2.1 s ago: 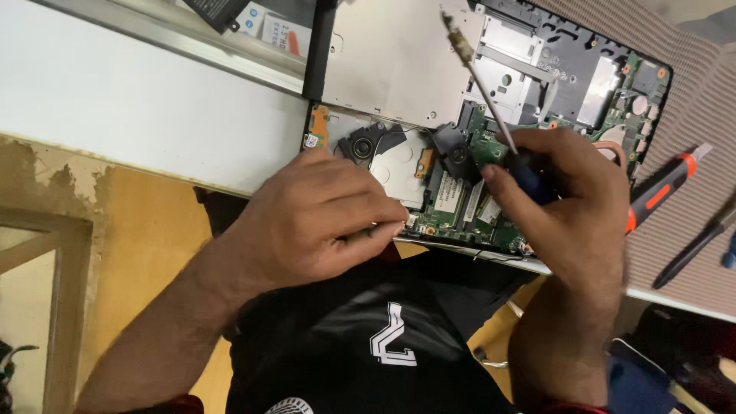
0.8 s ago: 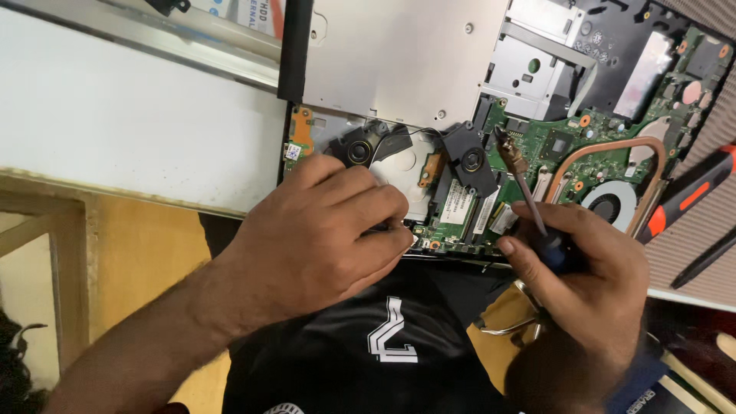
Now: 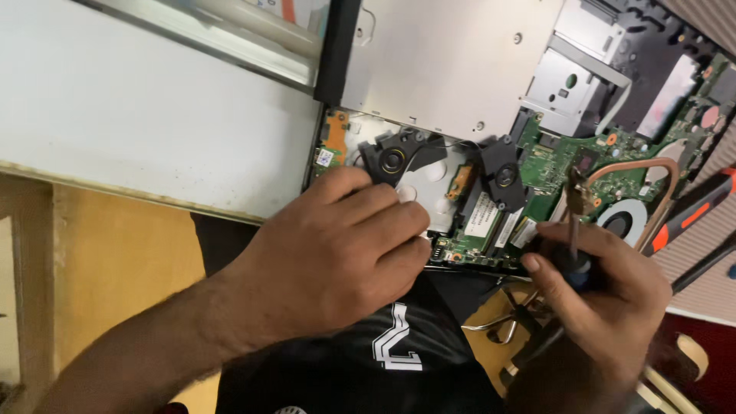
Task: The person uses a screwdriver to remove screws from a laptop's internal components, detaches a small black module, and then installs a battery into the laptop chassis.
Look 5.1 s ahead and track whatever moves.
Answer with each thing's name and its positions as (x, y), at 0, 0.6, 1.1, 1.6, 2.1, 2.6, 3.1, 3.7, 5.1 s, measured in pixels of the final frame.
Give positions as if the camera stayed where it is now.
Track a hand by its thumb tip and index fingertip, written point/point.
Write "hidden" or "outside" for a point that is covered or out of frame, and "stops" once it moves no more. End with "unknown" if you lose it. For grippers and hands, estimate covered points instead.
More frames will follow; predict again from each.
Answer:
blue-handled screwdriver: (574, 230) (565, 240) (544, 238) (543, 237) (543, 240) (544, 239) (541, 238) (540, 239) (554, 248)
left hand: (423, 229)/(407, 244) (426, 230)/(428, 240) (453, 219)/(453, 232) (450, 239)/(451, 250) (452, 249)/(450, 256) (431, 261)/(445, 259) (422, 277)/(432, 260) (427, 272)/(435, 256) (446, 272)/(445, 275)
right hand: (526, 258)/(547, 236) (523, 259)/(543, 238) (523, 263)/(540, 233) (525, 263)/(543, 238) (530, 266)/(546, 237) (531, 266)/(547, 235) (529, 267)/(546, 237) (528, 267)/(546, 240) (547, 281)/(560, 255)

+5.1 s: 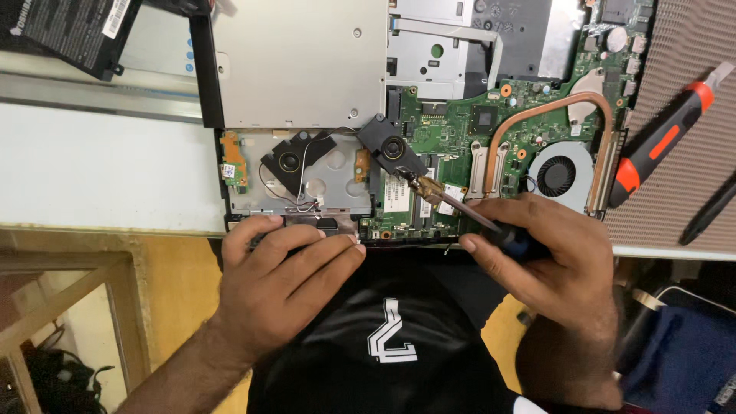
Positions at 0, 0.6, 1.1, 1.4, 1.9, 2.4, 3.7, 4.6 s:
blue-handled screwdriver: (465, 209) (478, 212) (580, 208) (610, 173) (364, 99) (423, 72) (363, 206) (482, 147)
small black speaker module: (297, 158) (297, 158) (297, 158) (311, 148) (297, 156) (312, 177) (243, 190) (241, 187)
small black speaker module: (391, 147) (391, 147) (391, 147) (391, 147) (389, 144) (383, 158) (344, 233) (273, 260)
left hand: (351, 250)/(355, 253) (349, 258)/(361, 254) (286, 215)/(259, 200) (336, 202)/(296, 138) (305, 187)/(286, 128) (309, 211)/(296, 159) (262, 209)/(331, 165) (237, 223)/(256, 168)
right hand: (465, 242)/(473, 215) (476, 247)/(489, 219) (544, 244)/(560, 204) (564, 227)/(588, 174) (386, 188)/(422, 143) (400, 186)/(423, 159) (338, 276)/(362, 245) (392, 241)/(403, 223)

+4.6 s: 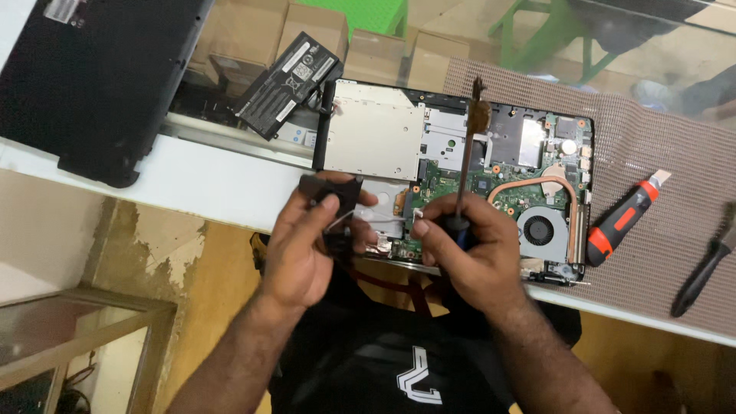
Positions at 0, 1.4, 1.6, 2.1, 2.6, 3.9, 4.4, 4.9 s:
blue-handled screwdriver: (466, 170) (410, 162) (405, 159) (416, 157) (359, 168) (507, 202) (466, 176) (388, 177)
small black speaker module: (331, 191) hidden hidden (357, 206) (331, 223) (441, 251) (403, 234) (363, 224)
small black speaker module: (338, 239) hidden hidden hidden hidden (374, 252) (337, 241) (307, 237)
left hand: (329, 201)/(343, 179) (380, 199)/(385, 184) (365, 180)/(371, 180) (367, 176)/(370, 175) (337, 213)/(350, 197) (424, 267)/(436, 231) (383, 250)/(395, 215) (344, 234)/(354, 206)
right hand: (414, 222)/(422, 214) (410, 218)/(406, 207) (405, 214)/(402, 201) (397, 176)/(385, 182) (347, 236)/(355, 216) (474, 246)/(473, 233) (436, 223)/(438, 215) (379, 229)/(385, 217)

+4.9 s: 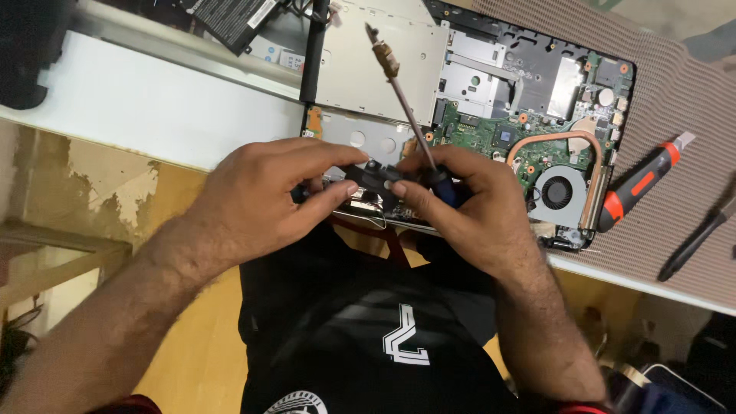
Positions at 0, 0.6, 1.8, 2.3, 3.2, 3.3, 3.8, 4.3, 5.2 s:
blue-handled screwdriver: (412, 122) (404, 123) (329, 176) (328, 194) (330, 194) (333, 192) (341, 190) (456, 185) (497, 106)
small black speaker module: (374, 181) (372, 171) (353, 196) (347, 203) (351, 201) (351, 200) (350, 198) (363, 198) (363, 198)
left hand: (351, 193)/(363, 156) (345, 235)/(352, 205) (337, 236)/(343, 222) (335, 238)/(339, 228) (333, 247)/(327, 236) (332, 248)/(328, 233) (335, 253)/(330, 238) (392, 244)/(387, 234) (528, 145)/(487, 88)
right hand: (396, 189)/(402, 173) (390, 184)/(403, 177) (369, 210)/(361, 180) (372, 212)/(355, 189) (378, 214)/(358, 190) (378, 214)/(361, 189) (378, 213)/(362, 189) (429, 250)/(456, 232) (449, 174)/(458, 182)

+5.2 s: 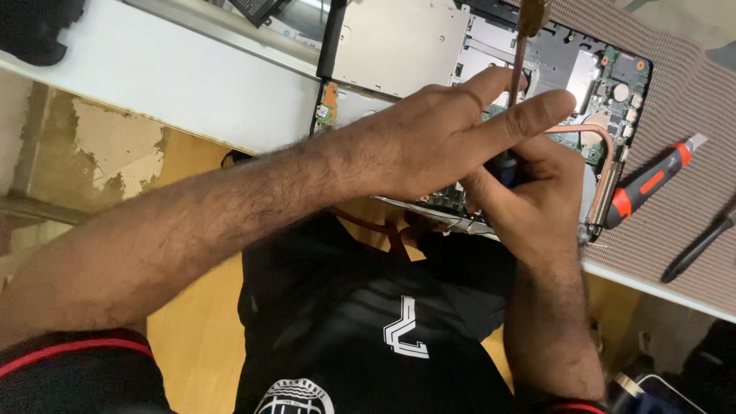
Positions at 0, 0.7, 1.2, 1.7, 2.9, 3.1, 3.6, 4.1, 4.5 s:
blue-handled screwdriver: (515, 86) (435, 82) (442, 84) (420, 83) (360, 67) (393, 57) (405, 72) (417, 78) (434, 125)
small black speaker module: hidden (380, 136) (362, 120) (372, 128) (352, 125) (348, 122) (343, 118) (348, 124) (349, 126)
left hand: (553, 105)/(505, 68) (362, 151)/(381, 117) (347, 135)/(361, 100) (357, 157)/(364, 115) (356, 154)/(351, 110) (350, 150)/(346, 102) (344, 150)/(336, 108) (349, 149)/(338, 99) (352, 153)/(348, 107)
right hand: (461, 154)/(471, 163) (410, 155)/(421, 139) (417, 150)/(427, 132) (408, 145)/(422, 131) (381, 119)/(382, 106) (403, 115)/(399, 97) (417, 131)/(418, 116) (428, 133)/(429, 117) (437, 167)/(447, 154)

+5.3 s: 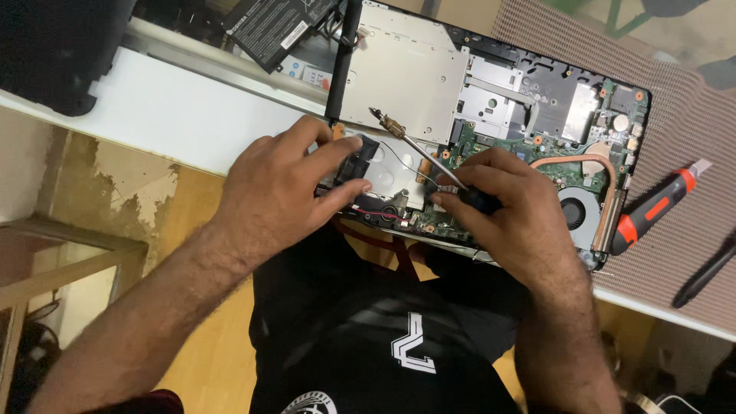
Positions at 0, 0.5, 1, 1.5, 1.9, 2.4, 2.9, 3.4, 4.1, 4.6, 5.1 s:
blue-handled screwdriver: (435, 161) (464, 160) (466, 159) (489, 147) (550, 144) (668, 131) (688, 150) (680, 153) (679, 155) (676, 141) (665, 72)
black laptop battery: (279, 23) (279, 23) (279, 23) outside outside (545, 74) (594, 77) (601, 78) (597, 81) (610, 83) (612, 67)
left hand: (366, 189)/(354, 140) (335, 175)/(325, 140) (283, 76)/(251, 20) (297, 46)/outside (280, 26)/outside (465, 122)/(482, 68) (502, 120)/(539, 57) (493, 114)/(543, 61) (490, 118)/(535, 69) (494, 120)/(539, 66) (511, 112)/(557, 41)
right hand: (436, 204)/(446, 182) (454, 200)/(464, 180) (461, 195)/(469, 176) (481, 182)/(489, 170) (531, 168)/(537, 158) (622, 164)/(622, 163) (645, 176)/(645, 174) (640, 177)/(641, 174) (642, 180)/(641, 177) (610, 170)/(625, 152) (616, 85)/(618, 89)

